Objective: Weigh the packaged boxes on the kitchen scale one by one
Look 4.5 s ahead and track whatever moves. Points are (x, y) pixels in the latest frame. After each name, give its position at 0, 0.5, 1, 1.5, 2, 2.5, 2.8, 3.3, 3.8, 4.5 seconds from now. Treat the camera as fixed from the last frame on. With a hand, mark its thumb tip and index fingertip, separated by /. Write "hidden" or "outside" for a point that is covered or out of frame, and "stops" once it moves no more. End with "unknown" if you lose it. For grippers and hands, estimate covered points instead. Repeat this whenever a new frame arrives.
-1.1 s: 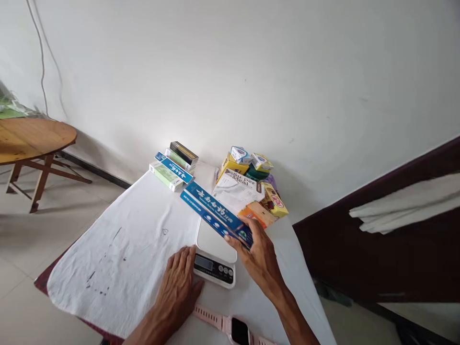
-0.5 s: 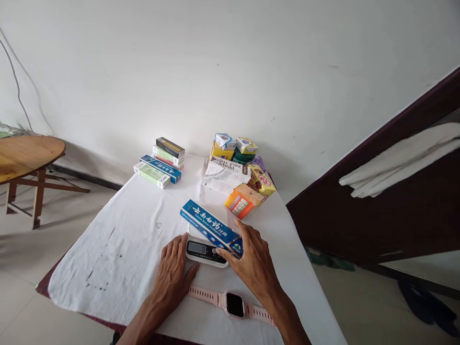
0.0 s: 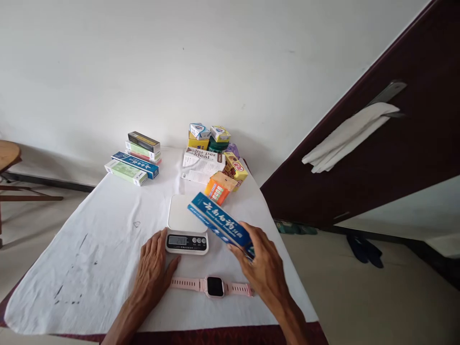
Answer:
blue toothpaste box: (223, 226) (254, 235) (249, 235) stops
blue toothpaste box: (135, 164) (135, 164) (135, 164) (140, 164) (144, 164) (186, 213) (187, 213) (231, 227) (266, 230) (270, 235)
left hand: (172, 253)/(167, 229) (173, 253)/(168, 229) (172, 261)/(167, 230) (176, 265)/(171, 230) (171, 262)/(168, 231) (171, 257)/(167, 230) (172, 254)/(167, 230) (173, 253)/(168, 230) (173, 253)/(168, 229) (171, 260)/(168, 230)
right hand: (232, 241)/(238, 223) (255, 245)/(266, 231) (150, 179)/(148, 170) unknown

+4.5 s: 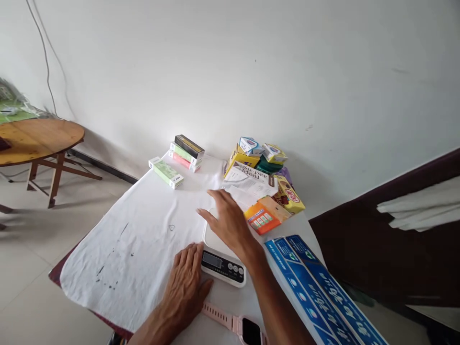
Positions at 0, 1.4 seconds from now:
light green and white box: (166, 172) (232, 239)
right hand: (201, 206)/(205, 195) (234, 252)/(248, 233)

